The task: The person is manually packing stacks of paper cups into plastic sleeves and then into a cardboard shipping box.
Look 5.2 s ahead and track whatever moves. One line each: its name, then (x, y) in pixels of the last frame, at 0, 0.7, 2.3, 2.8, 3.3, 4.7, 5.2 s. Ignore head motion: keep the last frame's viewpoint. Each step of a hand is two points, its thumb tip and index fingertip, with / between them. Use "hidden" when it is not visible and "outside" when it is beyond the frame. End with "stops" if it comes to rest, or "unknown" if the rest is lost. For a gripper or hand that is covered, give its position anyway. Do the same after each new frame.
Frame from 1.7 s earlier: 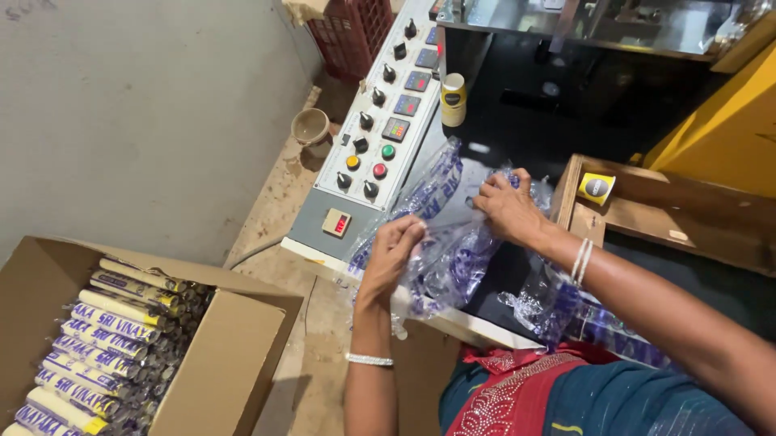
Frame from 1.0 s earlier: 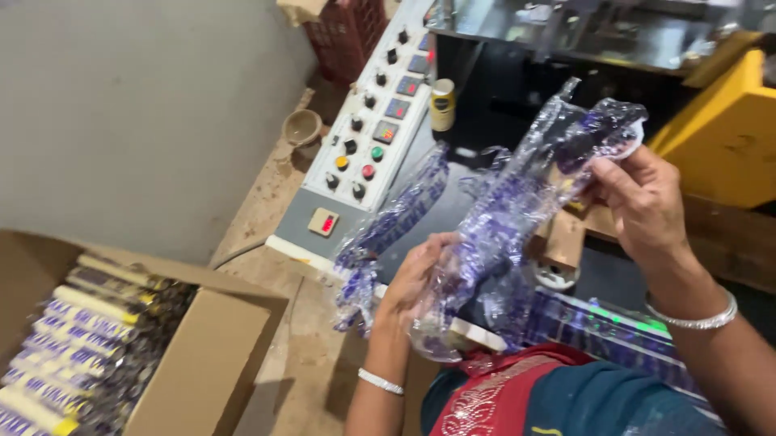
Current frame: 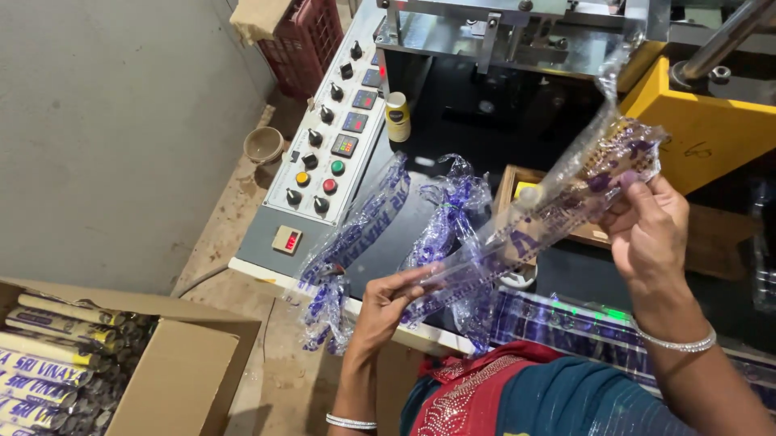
clear printed plastic sleeve: (540, 220) (588, 217) (650, 311) (661, 319) (654, 327) (615, 335) (589, 342)
left hand: (423, 291)/(432, 264) (517, 278)/(503, 260) (510, 235)/(508, 238) (509, 242)/(507, 243) (482, 239)/(481, 240) (472, 277)/(476, 276) (480, 301)/(486, 306)

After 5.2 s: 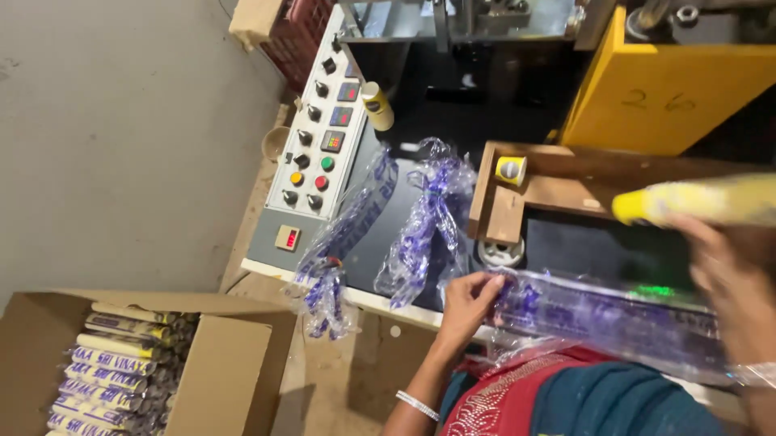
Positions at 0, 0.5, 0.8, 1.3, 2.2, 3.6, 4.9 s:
clear printed plastic sleeve: (594, 315) (520, 310) (433, 328) stops
clear printed plastic sleeve: hidden hidden hidden (341, 248) (317, 265) (360, 230) (435, 259)
long stack of yellow paper cups: (703, 202) (532, 184) (504, 192) stops
crumpled bundle of plastic sleeves: (427, 224) (427, 224) (427, 224) (365, 257) (389, 224) (377, 215) (377, 215)
left hand: (498, 279)/(506, 283) (478, 274)/(477, 259) (452, 253)/(431, 235) (391, 272)/(394, 258) (341, 270)/(352, 269) (331, 261)/(358, 237) (392, 280)/(365, 242)
right hand: (679, 214)/(693, 203) (584, 202)/(592, 189) (610, 202)/(629, 180) (415, 231)/(384, 217) (400, 245)/(364, 232) (559, 152)/(556, 151) (689, 176)/(680, 189)

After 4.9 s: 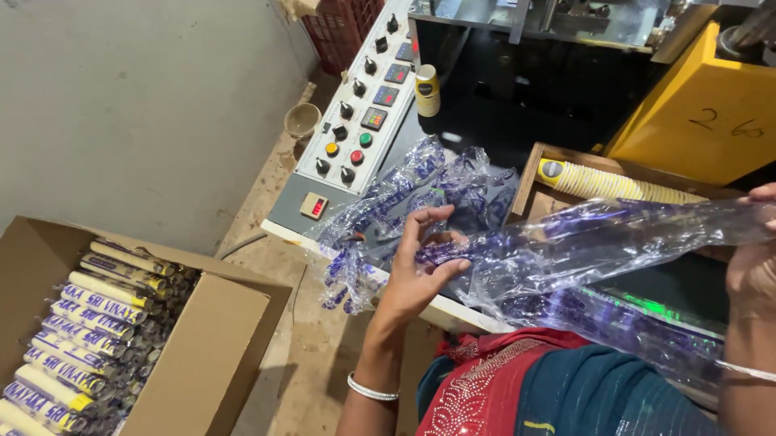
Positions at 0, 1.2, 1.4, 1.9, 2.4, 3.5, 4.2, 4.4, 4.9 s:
clear printed plastic sleeve: (618, 327) (618, 327) (618, 327) (618, 327) (577, 292) (407, 200) (488, 201) stops
clear printed plastic sleeve: (600, 242) (661, 263) (661, 263) (661, 263) (661, 263) (661, 263) outside outside outside
crumpled bundle of plastic sleeves: (461, 200) (451, 213) (465, 214) (417, 188) (400, 204) (393, 213) (474, 200) stops
left hand: (469, 264)/(448, 220) (419, 226)/(409, 214) (426, 223)/(426, 225) (387, 220)/(383, 208) (463, 233)/(464, 223) (434, 231)/(430, 205) (564, 185)/(555, 189) (556, 168)/(550, 174) (537, 210)/(531, 201)
right hand: (768, 221)/(753, 232) (696, 274)/(707, 251) (565, 258)/(560, 225) (511, 259)/(497, 230) (643, 335)/(644, 319) (620, 308)/(638, 272) (730, 294)/(724, 297) (758, 303)/(759, 305) outside

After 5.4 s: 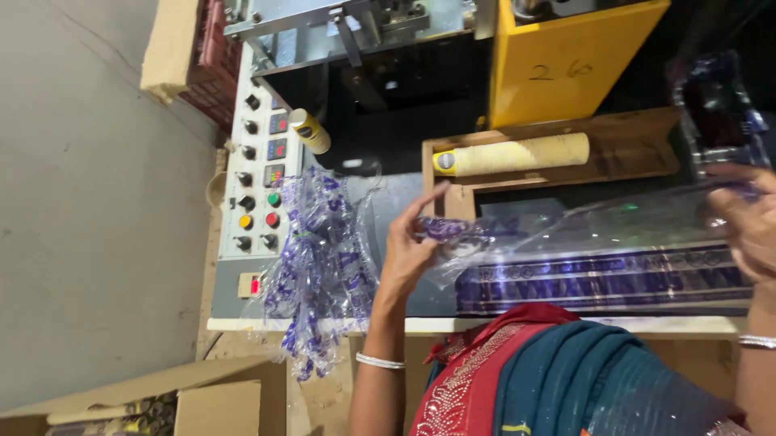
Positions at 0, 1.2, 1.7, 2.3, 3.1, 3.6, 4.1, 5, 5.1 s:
clear printed plastic sleeve: (576, 230) (568, 253) (548, 236) (547, 242) (520, 234) (527, 231) (557, 213) (548, 194) (548, 194)
long stack of yellow paper cups: (514, 156) (514, 156) (514, 156) (514, 156) (514, 156) (514, 156) (514, 156) (497, 113) (496, 114)
left hand: (447, 233)/(438, 189) (461, 206)/(464, 212) (444, 214)/(446, 220) (453, 214)/(456, 215) (402, 214)/(405, 213) (403, 208)/(403, 211) (433, 188)/(437, 189) (546, 140)/(568, 129) (548, 140)/(576, 128)
right hand: (718, 187)/(714, 180) (559, 232)/(579, 173) (554, 197)/(559, 190) (513, 260)/(499, 214) outside unknown

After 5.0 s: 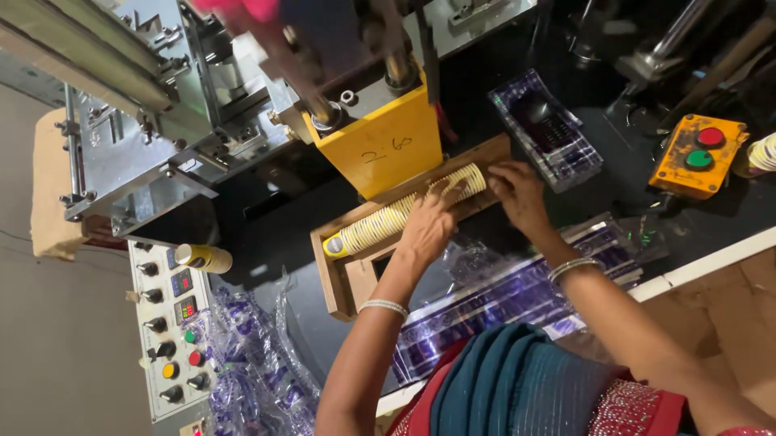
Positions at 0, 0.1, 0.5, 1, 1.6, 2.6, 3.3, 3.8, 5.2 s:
clear printed plastic sleeve: (473, 266) (473, 266) (468, 265) (441, 271) (428, 252) (488, 225) (525, 280) (525, 241) (548, 323)
long stack of yellow paper cups: (403, 213) (403, 213) (402, 214) (424, 209) (487, 298) (501, 305) (531, 297) (527, 246) (549, 366)
short stack of yellow paper cups: (470, 180) (472, 180) (532, 178) (422, 284) stops
left hand: (454, 221)/(468, 206) (455, 220)/(475, 203) (447, 234)/(448, 228) (368, 243)/(364, 250) (393, 234)/(390, 234) (524, 375)/(524, 368) outside/(686, 391) (520, 295)/(556, 287) (449, 270)/(449, 250)
right hand: (487, 183)/(489, 170) (480, 186)/(487, 175) (539, 181)/(542, 177) (469, 206)/(468, 166) (468, 248)/(443, 241) (512, 311)/(505, 307) (572, 356)/(546, 328) (588, 318)/(582, 288) (623, 291)/(595, 280)

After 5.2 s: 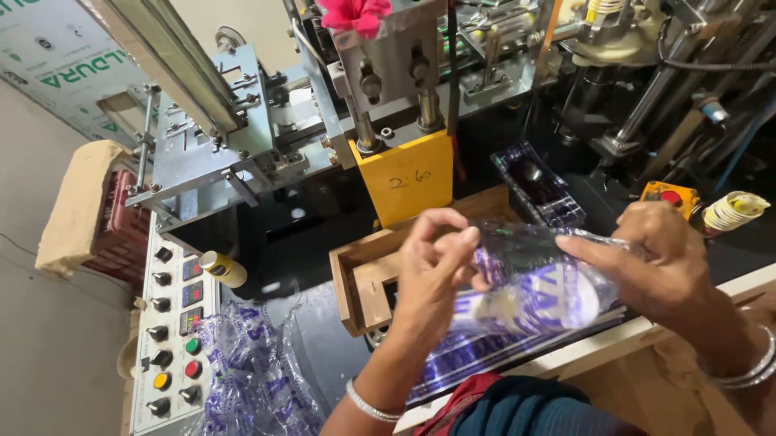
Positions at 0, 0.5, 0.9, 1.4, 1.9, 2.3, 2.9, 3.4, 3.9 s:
clear printed plastic sleeve: (533, 288) (632, 311) (646, 179) (532, 355) (521, 314) (530, 311) (510, 357) (472, 304) (327, 349)
long stack of yellow paper cups: (533, 303) (632, 311) (651, 184) (532, 355) (520, 318) (532, 313) (510, 359) (472, 304) (327, 349)
short stack of yellow paper cups: (428, 293) (428, 293) (428, 293) (428, 293) (428, 293) (428, 293) (428, 293) (428, 293) (436, 319)
left hand: (463, 232)/(462, 222) (599, 328)/(608, 334) (565, 161)/(584, 180) (583, 325)/(579, 315) (532, 283)/(530, 279) (518, 313)/(513, 307) (495, 335)/(496, 314) (443, 370)/(428, 295) (351, 383)/(310, 364)
right hand: (588, 267)/(566, 251) (698, 284)/(695, 270) unknown

